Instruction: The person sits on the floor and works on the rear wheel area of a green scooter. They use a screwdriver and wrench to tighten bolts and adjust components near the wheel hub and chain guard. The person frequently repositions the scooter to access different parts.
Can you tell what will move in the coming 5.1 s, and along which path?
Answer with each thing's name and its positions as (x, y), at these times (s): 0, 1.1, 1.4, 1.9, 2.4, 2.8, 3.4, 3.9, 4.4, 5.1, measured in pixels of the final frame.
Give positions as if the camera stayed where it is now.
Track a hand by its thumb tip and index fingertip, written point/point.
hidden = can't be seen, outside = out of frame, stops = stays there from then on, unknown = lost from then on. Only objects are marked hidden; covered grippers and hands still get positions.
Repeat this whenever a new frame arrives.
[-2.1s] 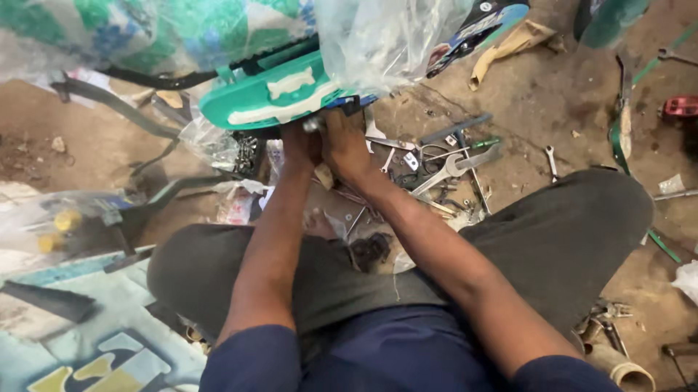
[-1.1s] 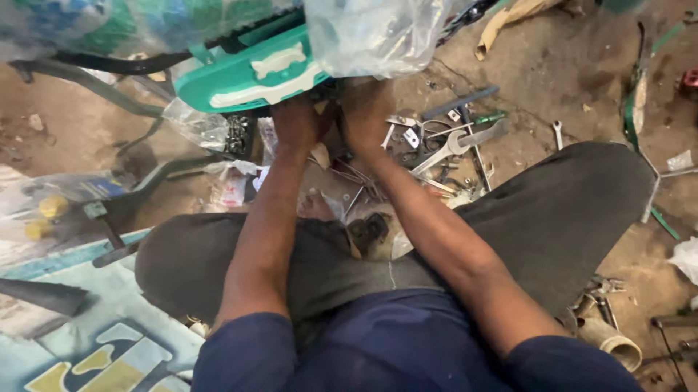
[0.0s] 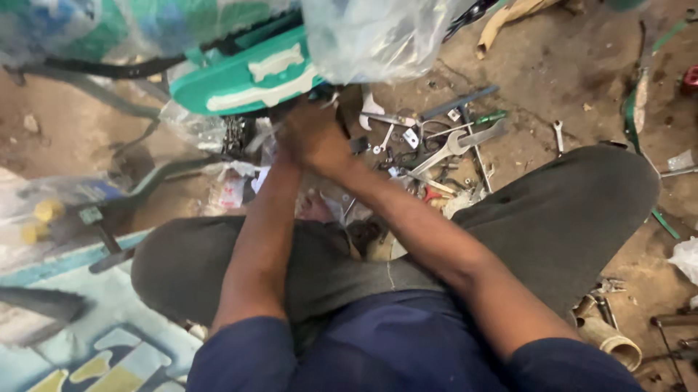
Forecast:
green children's bicycle: (294, 41) (296, 29) (300, 26) (304, 31) (303, 34) (305, 34) (312, 32) (310, 25) (305, 8) outside
long silver ring wrench: (267, 133) (296, 98) (304, 89) (379, 83) (388, 83) (388, 87) (301, 88) (423, 154) stops
black training wheel with bracket: (350, 134) (350, 134) (350, 134) (350, 134) (350, 134) (350, 134) (346, 129) (343, 126) (340, 127) (332, 115)
left hand: (335, 101)/(300, 81) (335, 102)/(311, 78) (330, 102)/(315, 87) (339, 94)/(308, 66) (342, 95)/(308, 67) (338, 91)/(308, 64) (325, 100)/(299, 74) (334, 87)/(313, 58) (318, 70)/(309, 52) outside
right hand: (307, 124)/(308, 111) (336, 92)/(350, 86) (319, 99)/(313, 92) (412, 72)/(409, 70) (411, 73)/(406, 72) (408, 65)/(399, 72) (316, 108)/(326, 100) (339, 98)/(346, 88) (331, 82)/(335, 80) (315, 57)/(319, 68)

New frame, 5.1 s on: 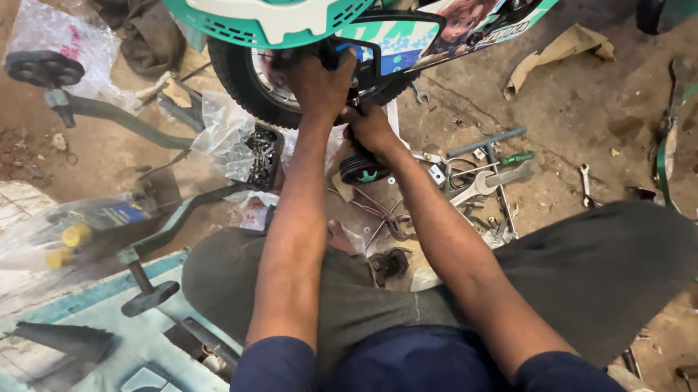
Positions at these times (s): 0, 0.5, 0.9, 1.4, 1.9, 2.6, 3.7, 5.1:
green children's bicycle: (344, 30) (348, 26) (350, 27) (357, 23) (359, 27) (352, 32) (352, 9) (361, 18)
left hand: (356, 50)/(331, 50) (352, 53)/(334, 57) (348, 56)/(333, 56) (355, 66)/(341, 58) (360, 62)/(333, 38) (360, 56)/(334, 44) (351, 67)/(331, 51) (359, 75)/(335, 53)
right hand: (346, 108)/(347, 117) (370, 162)/(349, 158) (376, 155)/(353, 146) (376, 164)/(355, 152) (373, 98)/(371, 107) (359, 95)/(375, 87) (401, 170)/(365, 157) (387, 158)/(374, 159)

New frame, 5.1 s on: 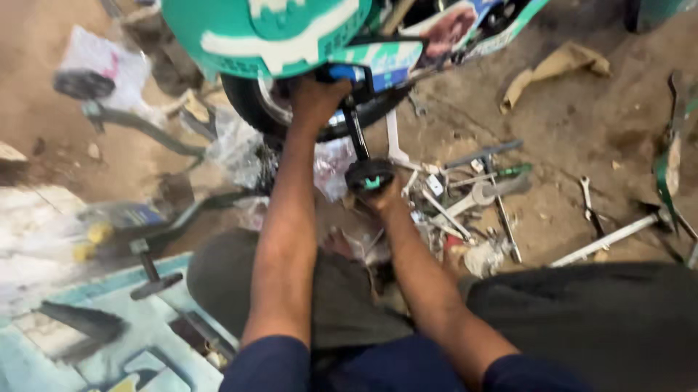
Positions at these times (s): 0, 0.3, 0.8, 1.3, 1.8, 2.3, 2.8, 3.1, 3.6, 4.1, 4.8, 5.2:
green children's bicycle: (349, 44) (350, 70) (338, 96) (341, 94) (341, 94) (341, 94) (333, 103) (334, 88) (339, 48) (346, 49) (354, 47) (350, 59)
long silver ring wrench: (445, 213) (445, 213) (445, 213) (445, 213) (445, 213) (445, 213) (445, 213) (445, 213) (445, 213) (445, 213) (445, 213) (407, 198)
left hand: (347, 95)/(326, 75) (353, 106)/(338, 93) (363, 133)/(346, 112) (351, 125)/(344, 113) (354, 125)/(341, 110) (355, 124)/(340, 113) (354, 124)/(340, 108) (356, 110)/(335, 91) (349, 75)/(333, 61) (350, 75)/(328, 50) (355, 76)/(340, 59) (356, 77)/(346, 67)
right hand: (380, 172)/(368, 172) (377, 144)/(374, 140) (367, 154)/(362, 143) (364, 159)/(367, 150) (363, 160)/(369, 151) (374, 160)/(377, 150) (404, 175)/(404, 174) (378, 199)/(382, 178) (386, 190)/(364, 188) (382, 169)/(371, 166) (399, 163)/(385, 161) (415, 199)/(420, 188)

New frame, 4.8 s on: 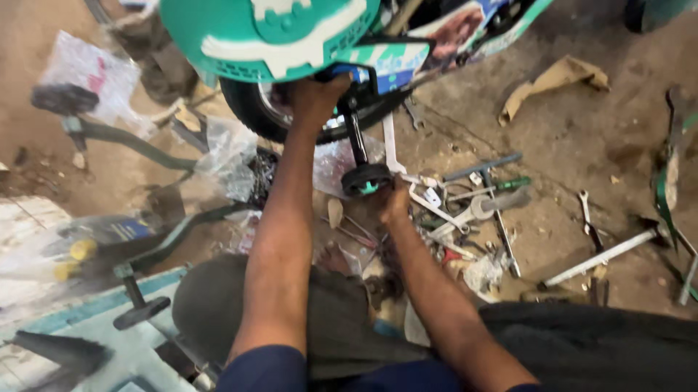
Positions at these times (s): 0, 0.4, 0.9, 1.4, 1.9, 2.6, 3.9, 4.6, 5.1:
green children's bicycle: (347, 46) (343, 59) (348, 61) (345, 56) (351, 55) (350, 56) (345, 50) (350, 45) (352, 46)
long silver ring wrench: (436, 211) (412, 199) (381, 138) (380, 123) (393, 110) (410, 106) hidden hidden hidden
left hand: (349, 76)/(332, 58) (349, 77)/(339, 67) (359, 86)/(344, 69) (355, 81)/(345, 69) (357, 79)/(346, 67) (361, 82)/(349, 67) (355, 73)/(343, 62) stops
right hand: (396, 168)/(381, 165) (412, 205)/(418, 194) (382, 134)/(385, 130) (375, 125)/(376, 118) (407, 99)/(400, 102) (446, 93)/(431, 93) (405, 182)/(384, 185) (396, 142)/(389, 150) (358, 93)/(363, 98)

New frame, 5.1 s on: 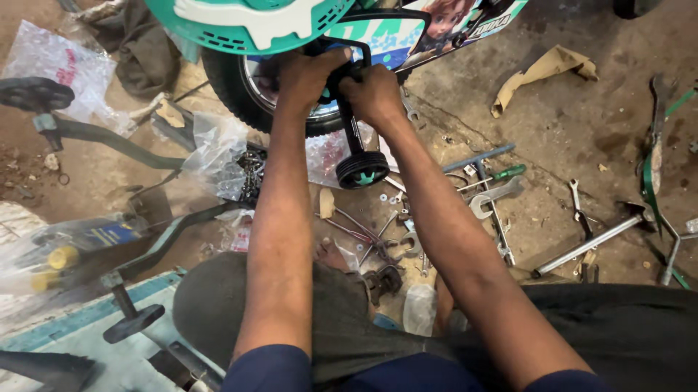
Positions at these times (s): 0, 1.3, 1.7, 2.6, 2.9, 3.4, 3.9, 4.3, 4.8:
green children's bicycle: (336, 28) (334, 33) (334, 39) (327, 13) (333, 20) (335, 24) (333, 27) (334, 38) (328, 61)
black training wheel with bracket: (361, 164) (368, 169) (361, 178) (361, 158) (361, 158) (361, 158) (360, 160) (364, 165) (370, 177)
left hand: (343, 54)/(332, 44) (346, 62)/(332, 50) (344, 67)/(332, 61) (338, 47)/(331, 41) (339, 47)/(327, 38) (340, 53)/(324, 37) (339, 52)/(320, 33) (341, 59)/(320, 42) (339, 52)/(326, 47)
right hand: (343, 80)/(350, 86) (343, 129)/(353, 126) (344, 128)/(355, 118) (374, 162)/(352, 155) (382, 148)/(360, 144) (349, 107)/(346, 102) (346, 107)/(344, 103) (358, 114)/(360, 109) (390, 171)/(397, 166)

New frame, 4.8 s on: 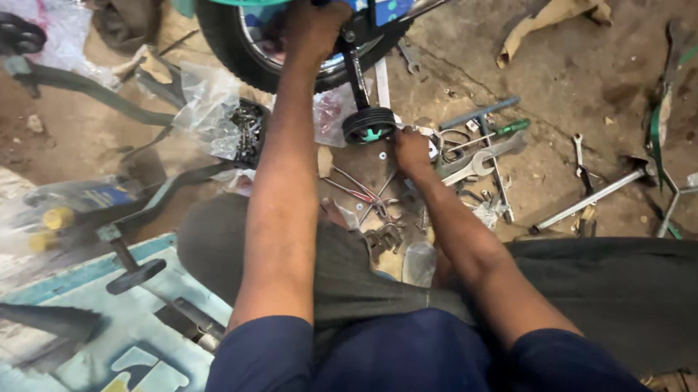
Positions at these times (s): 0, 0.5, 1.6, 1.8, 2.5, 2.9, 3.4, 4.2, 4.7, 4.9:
green children's bicycle: (327, 15) (348, 20) (348, 35) (344, 31) (344, 37) (331, 44) (337, 42) (341, 43) (340, 41) (335, 40)
long silver ring wrench: hidden (451, 112) (426, 74) (418, 76) (422, 95) (425, 69) (409, 76) (403, 90) (418, 96) (420, 75)
left hand: (340, 4)/outside (364, 51)/(346, 27) (365, 100)/(341, 66) (367, 99)/(338, 64) (366, 93)/(336, 66) (365, 103)/(341, 75) (367, 98)/(343, 74) (368, 101)/(342, 75) stops
right hand: (390, 140)/(396, 134) (460, 114)/(456, 112) (435, 77)/(443, 64) (429, 83)/(437, 72) (405, 111)/(406, 105) (409, 71)/(407, 68) (406, 75)/(402, 76) (384, 88)/(385, 84) (417, 82)/(408, 86) (417, 77)/(409, 80)

